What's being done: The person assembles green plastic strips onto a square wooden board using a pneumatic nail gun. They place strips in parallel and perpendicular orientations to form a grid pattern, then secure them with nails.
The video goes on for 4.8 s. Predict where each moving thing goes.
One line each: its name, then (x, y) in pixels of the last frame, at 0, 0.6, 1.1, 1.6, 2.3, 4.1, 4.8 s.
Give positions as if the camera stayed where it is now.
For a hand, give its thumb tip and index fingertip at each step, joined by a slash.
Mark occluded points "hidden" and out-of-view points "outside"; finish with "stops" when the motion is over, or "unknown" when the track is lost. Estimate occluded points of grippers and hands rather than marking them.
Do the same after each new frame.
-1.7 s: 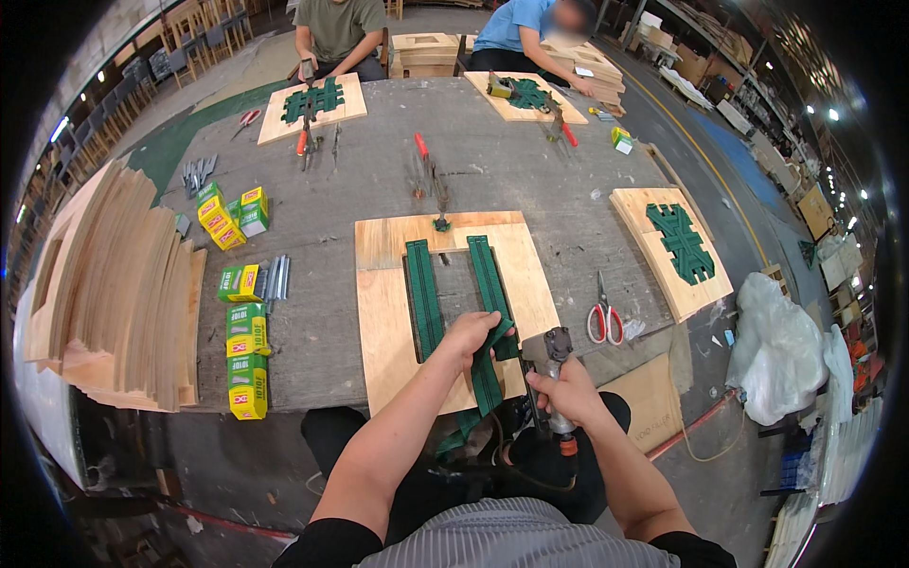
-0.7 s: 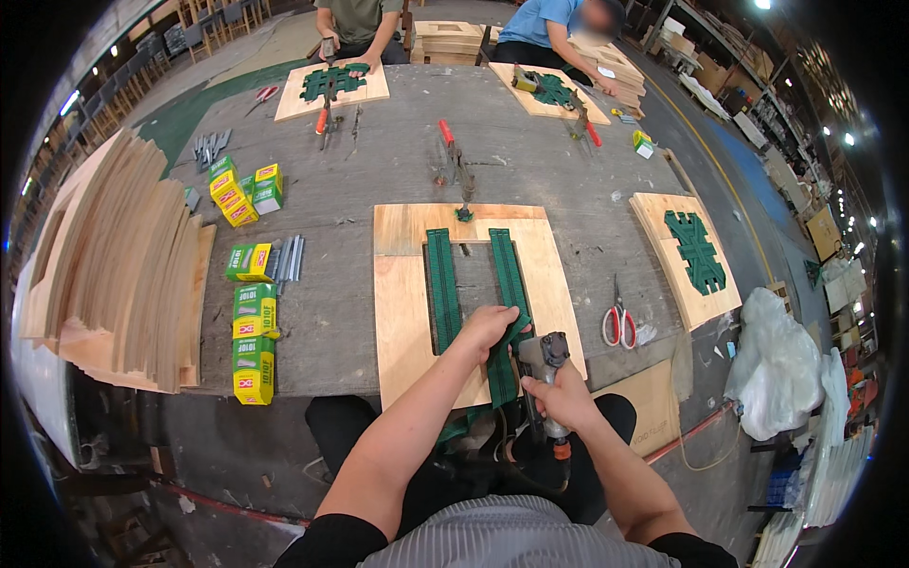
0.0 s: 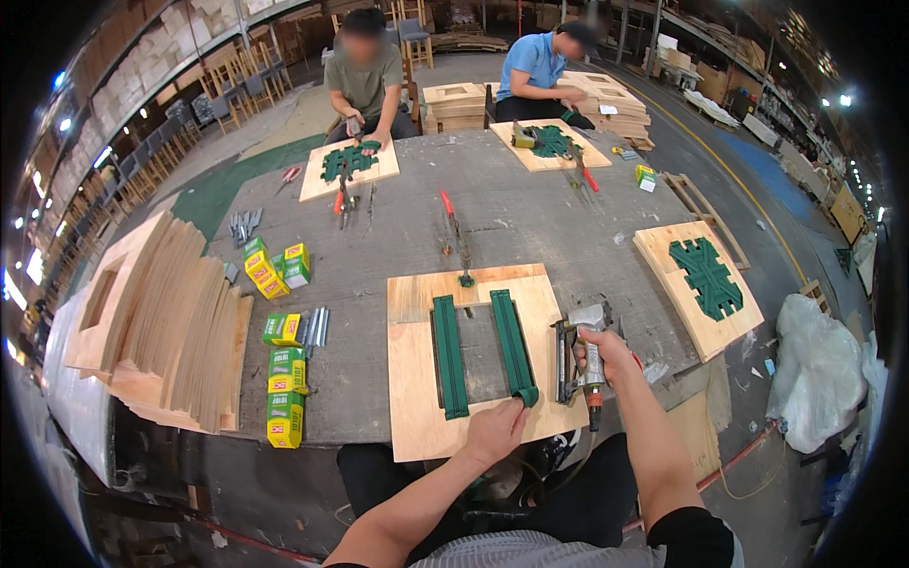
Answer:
pneumatic nail gun: (587, 345) (574, 320) stops
red-handled scissors: (629, 348) (629, 348) (630, 360) (577, 404) (547, 403) (627, 348) (627, 348)
long green webbing strip: (525, 396) (526, 399) (496, 424) (503, 425) (496, 425) (558, 422) (519, 447)
left hand: (529, 412)/(521, 410) (524, 411)/(513, 416) (504, 373)/(512, 381) (513, 365)/(517, 379) (509, 370)/(513, 383) (473, 451)/(490, 451) (496, 492)/(507, 469)
right hand: (577, 329)/(576, 335) (601, 328)/(609, 322) (628, 372)/(637, 341) (579, 422)/(580, 396) (550, 419)/(548, 395) (635, 393)/(627, 383) (513, 463)/(498, 466)

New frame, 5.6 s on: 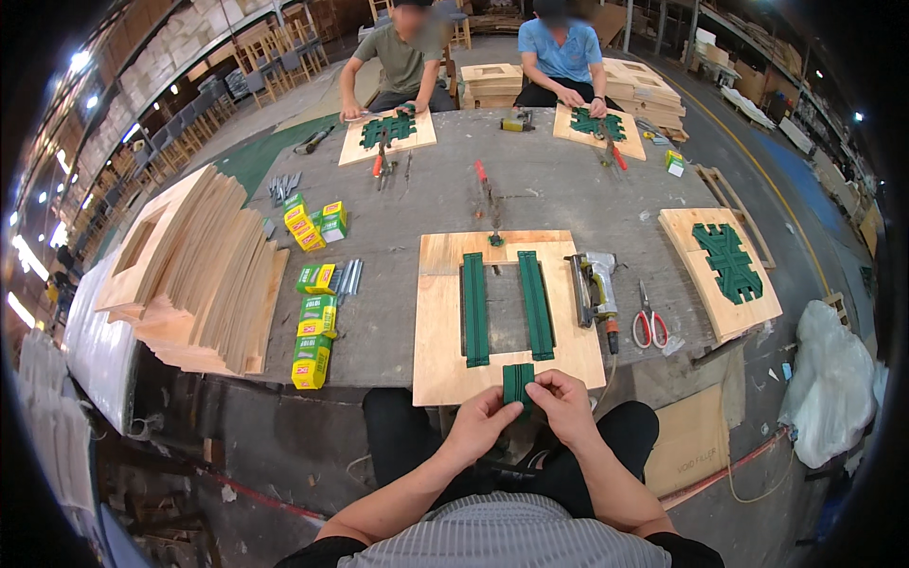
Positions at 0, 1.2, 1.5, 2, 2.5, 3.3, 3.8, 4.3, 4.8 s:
pneumatic nail gun: (598, 287) (598, 287) (598, 287) (598, 287) (598, 287) (601, 285) (587, 271) (526, 266) (522, 267)
long green webbing strip: (518, 385) (514, 395) (512, 386) (505, 350) (518, 335) (516, 334) (510, 332) (518, 334) (521, 335)
left hand: (516, 404)/(522, 397) (509, 396)/(509, 384) (506, 386)/(506, 376) (498, 331)/(488, 305) (509, 306)/(502, 282) (509, 282)/(501, 259) (505, 281)/(497, 257) (511, 282)/(504, 257) (512, 281)/(505, 257)
right hand: (528, 388)/(528, 387) (527, 393)/(527, 385) (522, 382)/(524, 374) (508, 299)/(508, 298) (510, 260)/(511, 258) (605, 282)/(616, 286) (583, 268)/(589, 268) (514, 255)/(520, 251) (510, 259)/(516, 256)

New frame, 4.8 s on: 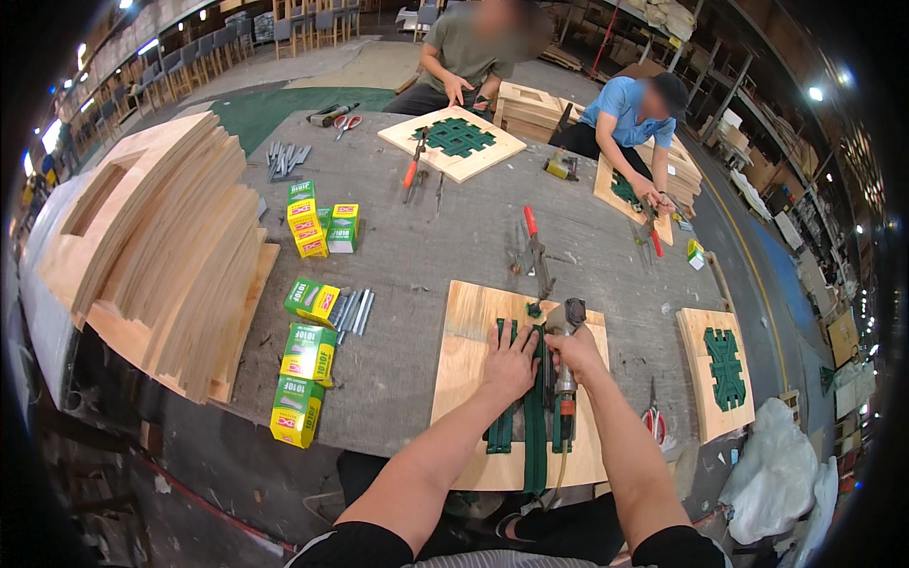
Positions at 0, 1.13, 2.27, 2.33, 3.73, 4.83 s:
pneumatic nail gun: (564, 355) (552, 348) (602, 377) (604, 380) (611, 379) (611, 379)
left hand: (537, 356)/(535, 327) (526, 358)/(522, 349) (523, 360)/(523, 352) (523, 358)/(523, 349) (516, 531)/(508, 539) (502, 481)/(541, 454)
right hand: (543, 335)/(549, 332) (534, 337)/(539, 335) (599, 364)/(599, 370) (599, 370)/(602, 376) (524, 433)/(505, 440) (512, 485)/(502, 497)

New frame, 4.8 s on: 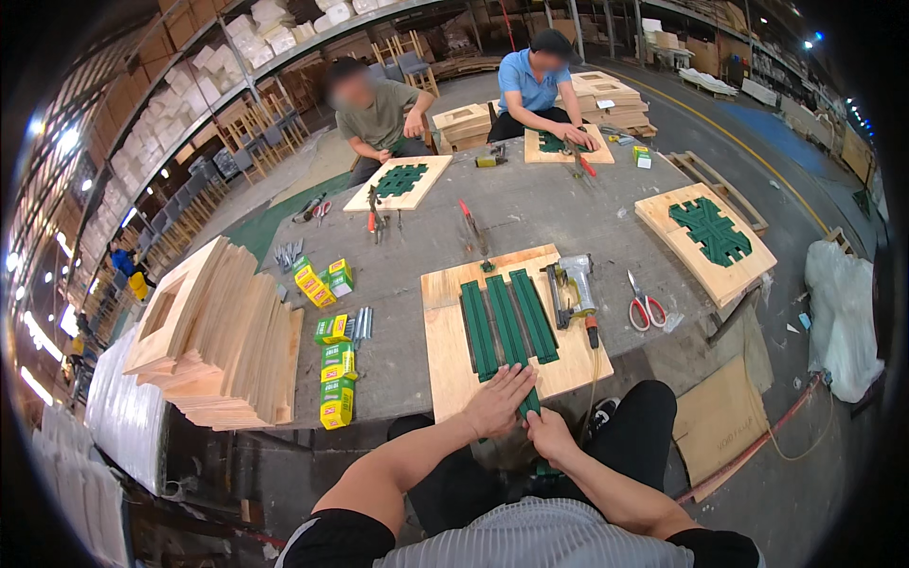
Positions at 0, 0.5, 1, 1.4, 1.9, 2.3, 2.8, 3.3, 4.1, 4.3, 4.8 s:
pneumatic nail gun: (574, 287) (574, 287) (574, 287) (574, 287) (574, 287) (574, 287) (574, 287) (585, 288) (550, 366) (544, 373) (543, 377)
long green webbing strip: (514, 348) (515, 352) (514, 354) (515, 352) (525, 358) (521, 365) (524, 358) (536, 359) stops
right hand: (528, 412)/(525, 427) (529, 417)/(527, 432) (531, 421)/(529, 436) (534, 425)/(533, 439) (537, 425)/(535, 428) (528, 422)/(529, 429) (535, 422)/(539, 428) (590, 292)/(600, 292) (547, 375)/(552, 375) (539, 386)/(545, 377) (537, 391)/(543, 377)

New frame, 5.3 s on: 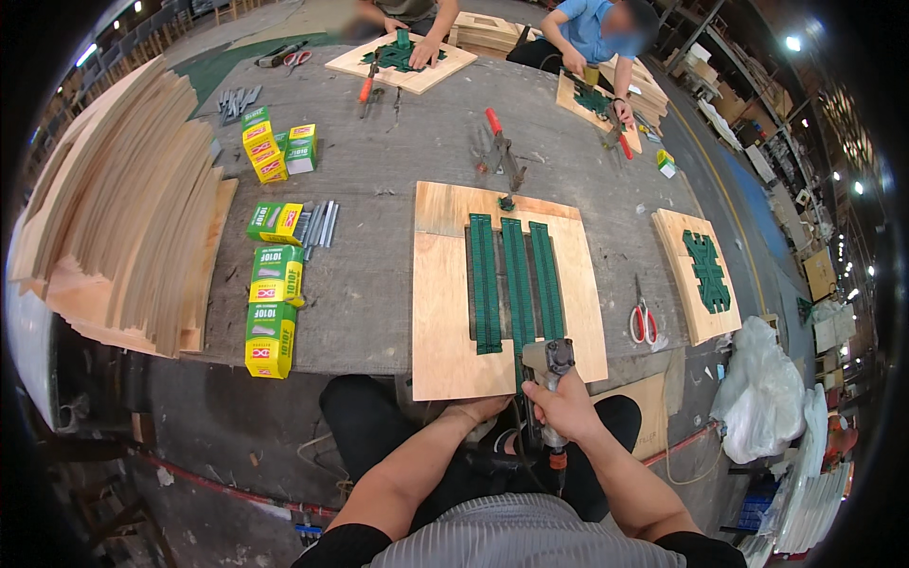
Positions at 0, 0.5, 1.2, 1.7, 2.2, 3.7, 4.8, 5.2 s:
pneumatic nail gun: (548, 379) (586, 387) (566, 376) (560, 377) (550, 377) (594, 284) stops
red-handled scissors: (642, 314) (642, 314) (642, 314) (642, 314) (642, 314) (640, 315) (562, 360) (552, 352)
long green webbing strip: (521, 321) (516, 332) (498, 358) (498, 360) (500, 360) (522, 346) (500, 379) (500, 373)
left hand: (516, 389)/(513, 372) (529, 393)/(534, 400) (525, 303)/(531, 319) (523, 304)/(533, 320) (524, 303)/(534, 319) (526, 366)/(513, 372) (517, 312)/(520, 327) (516, 309)/(518, 322)
right hand: (525, 386)/(530, 371) (568, 378)/(573, 371) (543, 378)/(548, 372) (537, 380)/(544, 367) (531, 382)/(537, 370) (635, 319)/(646, 312) (568, 381)/(572, 353) (558, 373)/(560, 347)

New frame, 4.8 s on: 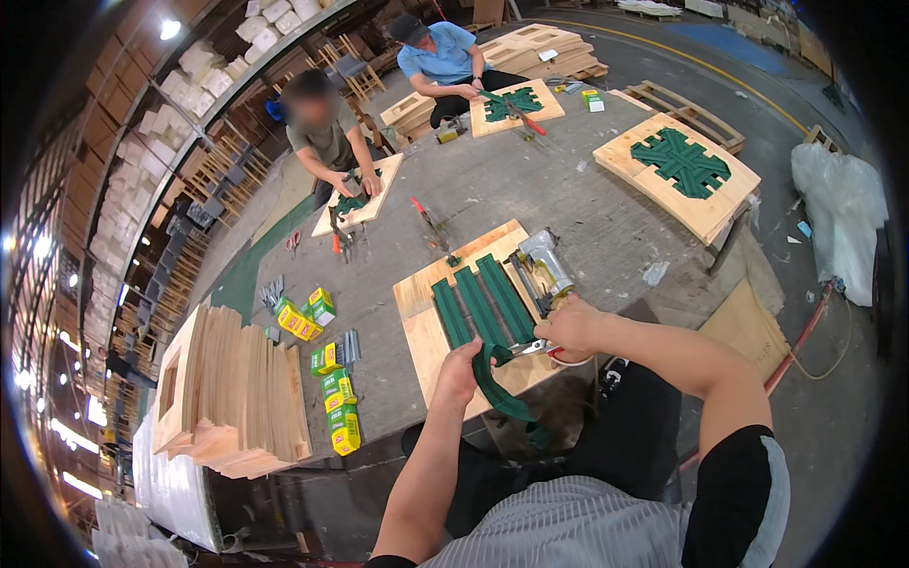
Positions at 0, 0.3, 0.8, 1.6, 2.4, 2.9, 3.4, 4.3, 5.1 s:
pneumatic nail gun: (544, 270) (544, 270) (544, 270) (530, 266) (585, 247) (602, 238) stops
red-handled scissors: (544, 346) (537, 345) (525, 350) (601, 261) hidden hidden hidden hidden hidden
square wooden board with cutout: (480, 312) (480, 312) (480, 312) (480, 312) (480, 312) (480, 312) (480, 312) (484, 318) (462, 341)
long green webbing strip: (493, 389) (490, 384) (488, 387) (495, 442) (458, 355) (479, 360) (478, 358) (523, 413) hidden
red-handled toggle clamp: (432, 226) (432, 226) (432, 226) (432, 226) (432, 226) (439, 214) (419, 205) (404, 206) (404, 206)
left hand: (475, 334)/(488, 342) (472, 332)/(484, 340) (476, 345)/(486, 349) (458, 417)/(476, 421) (441, 323)/(439, 308) (472, 335)/(464, 316) (470, 333)/(463, 317) (516, 399)/(527, 397) (451, 429)/(457, 404)
right hand: (556, 362)/(550, 336) (549, 359)/(541, 337) (530, 360)/(523, 340) (531, 275)/(548, 271) (558, 217)/(567, 201) (419, 189)/(423, 178) (394, 162)/(399, 171) (575, 321)/(584, 319) (567, 310)/(545, 319)

